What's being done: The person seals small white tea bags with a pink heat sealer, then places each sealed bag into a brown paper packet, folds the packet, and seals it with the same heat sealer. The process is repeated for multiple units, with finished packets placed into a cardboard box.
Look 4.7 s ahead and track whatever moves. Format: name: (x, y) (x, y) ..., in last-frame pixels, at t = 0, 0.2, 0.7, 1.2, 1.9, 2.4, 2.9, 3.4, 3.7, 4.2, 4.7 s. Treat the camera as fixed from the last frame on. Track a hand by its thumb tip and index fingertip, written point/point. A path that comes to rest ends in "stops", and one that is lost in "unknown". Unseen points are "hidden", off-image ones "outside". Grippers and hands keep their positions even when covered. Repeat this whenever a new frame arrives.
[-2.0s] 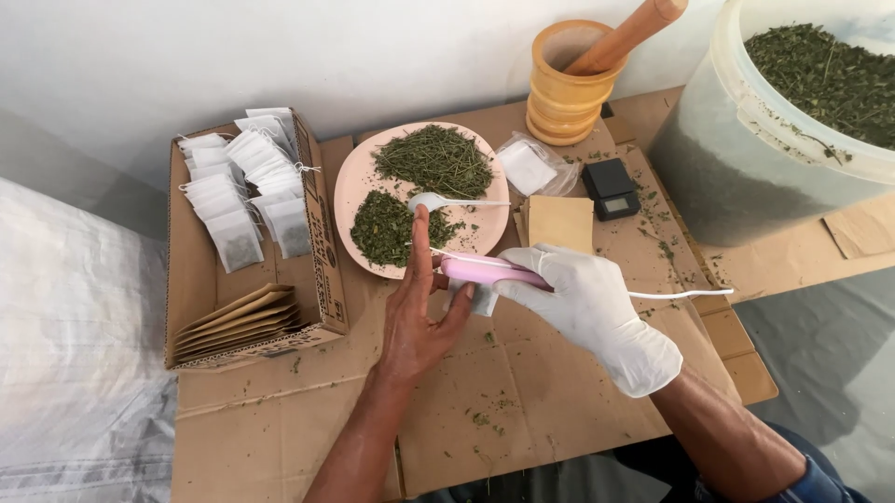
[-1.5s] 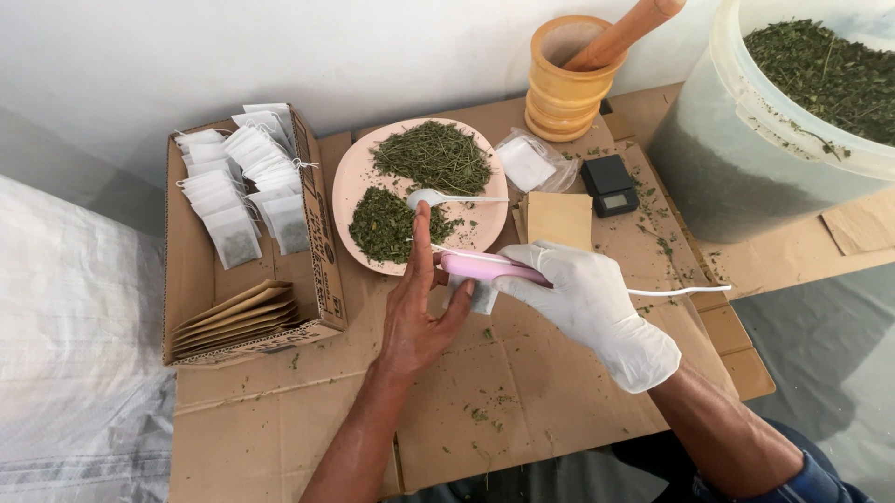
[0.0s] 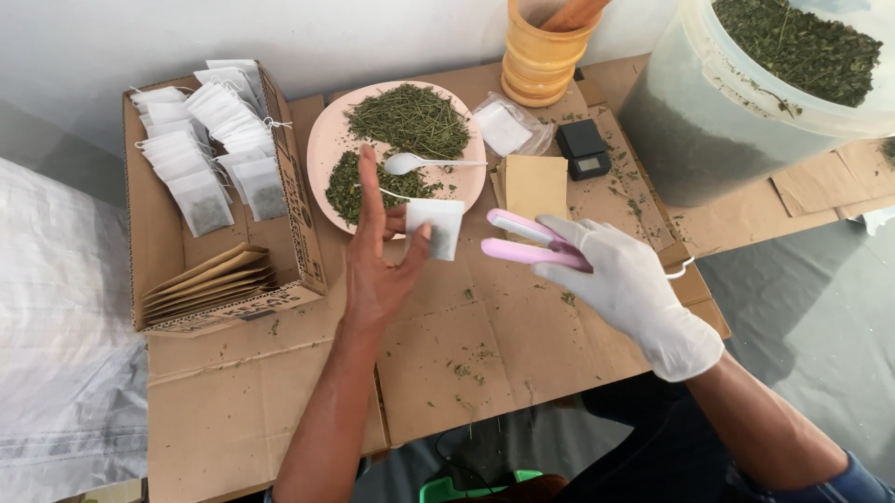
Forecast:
pink heat sealer: (552, 247) (558, 279) (541, 308) (528, 310) stops
white tea bag: (434, 229) (422, 223) (417, 221) (417, 221) (434, 208) (421, 228) (435, 261) (409, 283) (411, 285) (421, 280) (479, 212)
brown paper packet: (536, 189) (536, 189) (536, 189) (536, 189) (536, 189) (531, 204) (503, 184) (393, 312) (381, 289) (360, 279) (340, 269)
left hand: (426, 227)/(362, 155) (412, 219)/(344, 154) (408, 217)/(339, 151) (410, 219)/(342, 154) (426, 200)/(370, 131) (410, 217)/(353, 156) (430, 255)/(362, 172) (395, 276)/(348, 195) (404, 281)/(373, 200) (413, 278)/(389, 191) (340, 279)/(250, 227)
right hand: (537, 267)/(546, 224) (544, 303)/(550, 258) (523, 330)/(525, 280) (529, 310)/(532, 270) (543, 242)/(542, 221) (545, 245)/(551, 235) (535, 172)/(535, 156) (426, 244)/(416, 239) (422, 283)/(432, 249) (429, 266)/(427, 243) (495, 202)/(478, 190)

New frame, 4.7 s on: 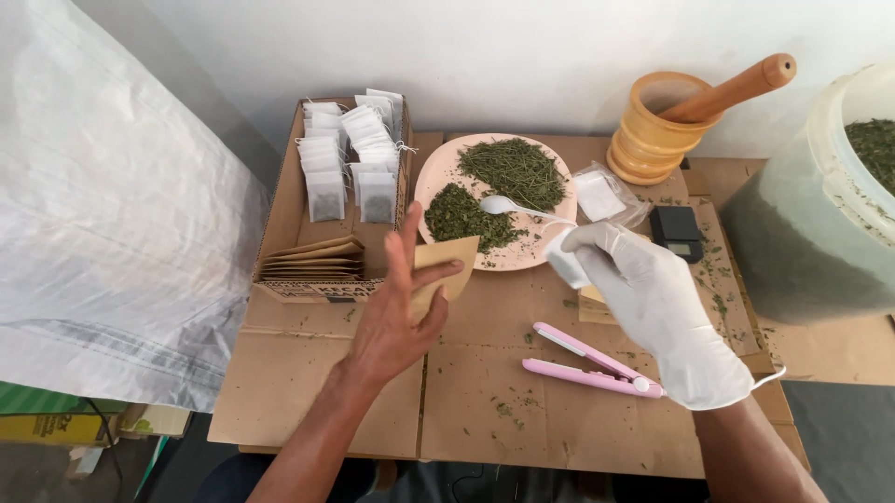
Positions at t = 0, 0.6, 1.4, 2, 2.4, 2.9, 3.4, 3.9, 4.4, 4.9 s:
white tea bag: (568, 260) (535, 307) (574, 333) (536, 321) (543, 320) (553, 317) (556, 324) (558, 329) (542, 342) (528, 352)
brown paper packet: (442, 275) (471, 291) (510, 311) (499, 289) (502, 291) (517, 280) (513, 296) (511, 317) (510, 344) (527, 329)
left hand: (431, 286)/(387, 224) (515, 323)/(507, 320) (512, 312)/(514, 268) (486, 272)/(489, 281) (514, 291)/(504, 214) (511, 281)/(544, 267) (516, 275)/(534, 265) (520, 282)/(530, 276) (525, 295)/(526, 283) (557, 301)/(546, 293)
right hand: (585, 255)/(572, 241) (541, 257)/(534, 297) (535, 301)/(532, 284) (543, 293)/(531, 289) (537, 293)/(535, 289) (540, 289)/(546, 291) (539, 290)/(552, 297) (537, 291)/(549, 308) (546, 302)/(539, 306) (549, 320)/(543, 329)

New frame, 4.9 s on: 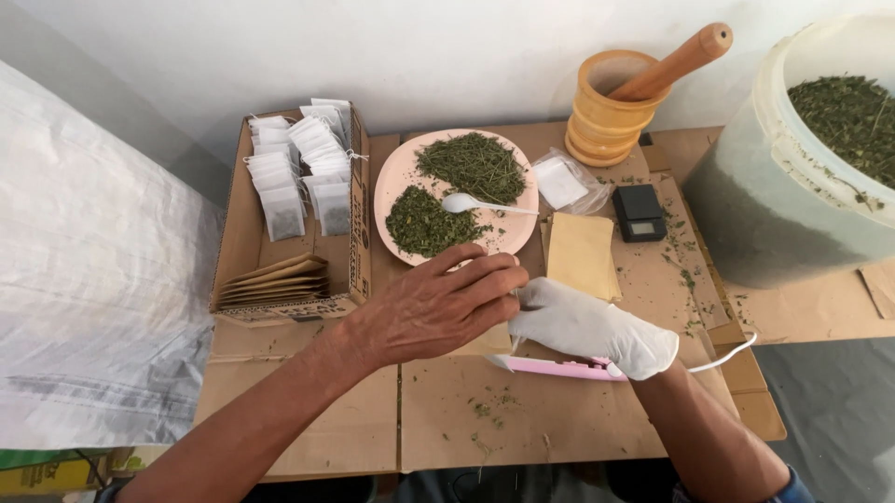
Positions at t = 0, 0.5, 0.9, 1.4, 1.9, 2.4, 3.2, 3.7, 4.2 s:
white tea bag: (499, 359) (486, 362) (475, 363) (476, 360) (478, 357) hidden hidden hidden (552, 281)
brown paper packet: (484, 342) (471, 356) (478, 315) (469, 315) (467, 311) (472, 331) (487, 290) (483, 322) (450, 300)
left hand: (510, 310)/(501, 302) (503, 322)/(505, 310) (475, 290)/(474, 240) (436, 254)/(445, 274) (434, 248)/(454, 230) (448, 270)/(460, 238) (429, 280)/(408, 218) (479, 353)/(491, 284) (456, 339)/(448, 260)
right hand: (517, 325)/(513, 333) (518, 347)/(523, 344) (516, 324)/(509, 330) (488, 325)/(476, 307) (479, 325)/(469, 301) (493, 330)/(477, 312) (515, 313)/(501, 274) (491, 332)/(481, 300) (579, 246)/(572, 253)

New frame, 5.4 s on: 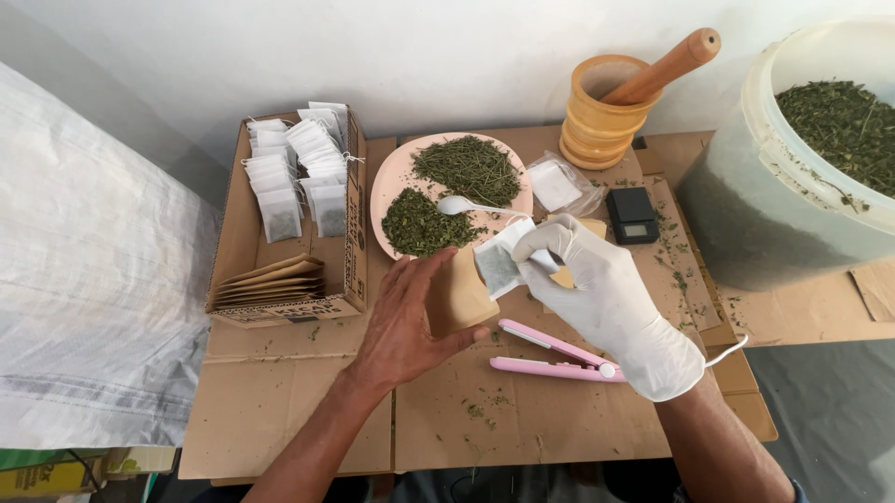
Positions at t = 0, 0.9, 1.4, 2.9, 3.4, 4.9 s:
white tea bag: (509, 258) (491, 256) (496, 261) (480, 271) (483, 271) hidden
brown paper packet: (457, 293) (461, 274) (460, 273) (451, 277) (450, 277) (461, 264)
left hand: (482, 339)/(449, 253) (479, 301)/(446, 233) (472, 297)/(447, 236) (468, 289)/(440, 247) (467, 292)/(440, 248) (391, 264)/(426, 264)
right hand: (526, 269)/(519, 258) (508, 268)/(503, 202) (497, 281)/(497, 259) (480, 286)/(473, 265) (486, 292)/(484, 273) (507, 274)/(497, 257)

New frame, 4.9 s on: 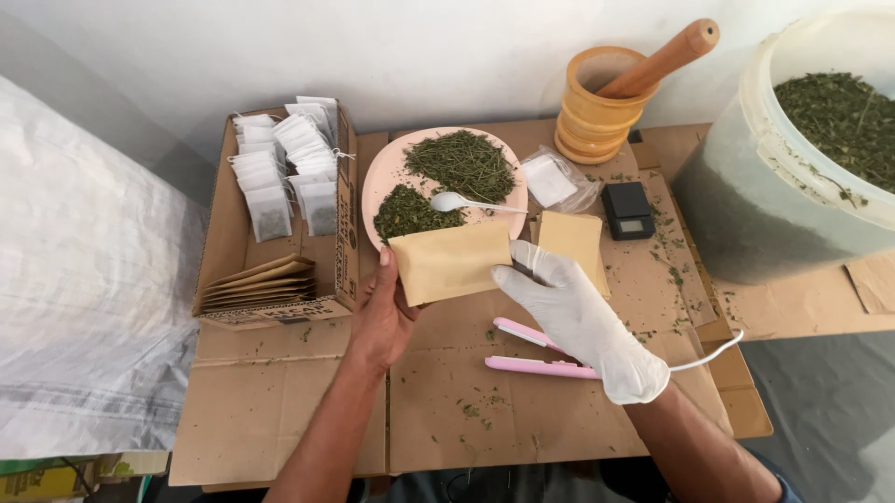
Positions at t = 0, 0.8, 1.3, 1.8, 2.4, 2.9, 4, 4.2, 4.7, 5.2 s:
brown paper packet: (452, 261) (463, 277) (469, 284) (472, 293) (451, 276) (456, 281) (461, 278) (456, 272) (477, 314) (458, 325)
left hand: (381, 262)/(417, 261) (392, 249)/(462, 255) (444, 295)/(463, 254) (462, 305)/(482, 276) (433, 289)/(450, 275) (450, 298)/(454, 267) (456, 301)/(450, 275) (443, 297)/(435, 271) (468, 291)/(469, 259) (456, 292)/(460, 281)
right hand: (497, 271)/(487, 253) (488, 325)/(474, 292) (503, 327)/(485, 297) (502, 339)/(486, 316) (496, 293)/(486, 276) (491, 286)/(490, 256) (513, 275)/(516, 231) (493, 282)/(509, 218) (496, 307)/(502, 289) (491, 295)/(490, 296)

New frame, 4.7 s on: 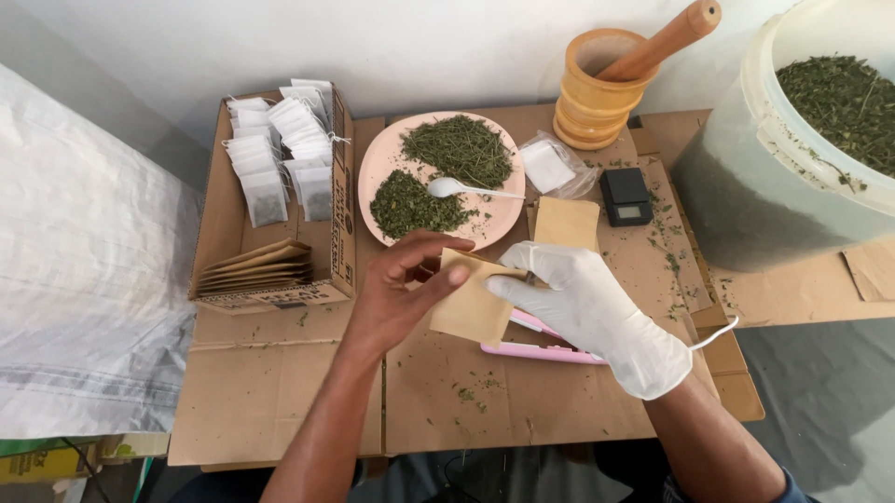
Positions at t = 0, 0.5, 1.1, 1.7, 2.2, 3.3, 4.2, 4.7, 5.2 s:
brown paper packet: (475, 298) (456, 309) (451, 352) (466, 331) (480, 326) (465, 333) (469, 327) (479, 292) (439, 267)
left hand: (466, 274)/(467, 242) (454, 276)/(458, 265) (447, 299)/(450, 289) (466, 287)/(475, 279) (462, 276)/(468, 262) (451, 279)/(458, 273) (457, 279)/(460, 264) (468, 304)/(480, 286) (432, 283)/(437, 255)
right hand: (494, 290)/(500, 272) (489, 279)/(488, 280) (472, 302)/(464, 300) (492, 294)/(484, 278) (504, 289)/(495, 269) (496, 298)/(480, 281) (501, 293)/(486, 272) (505, 269)/(495, 239) (546, 377)/(558, 305)

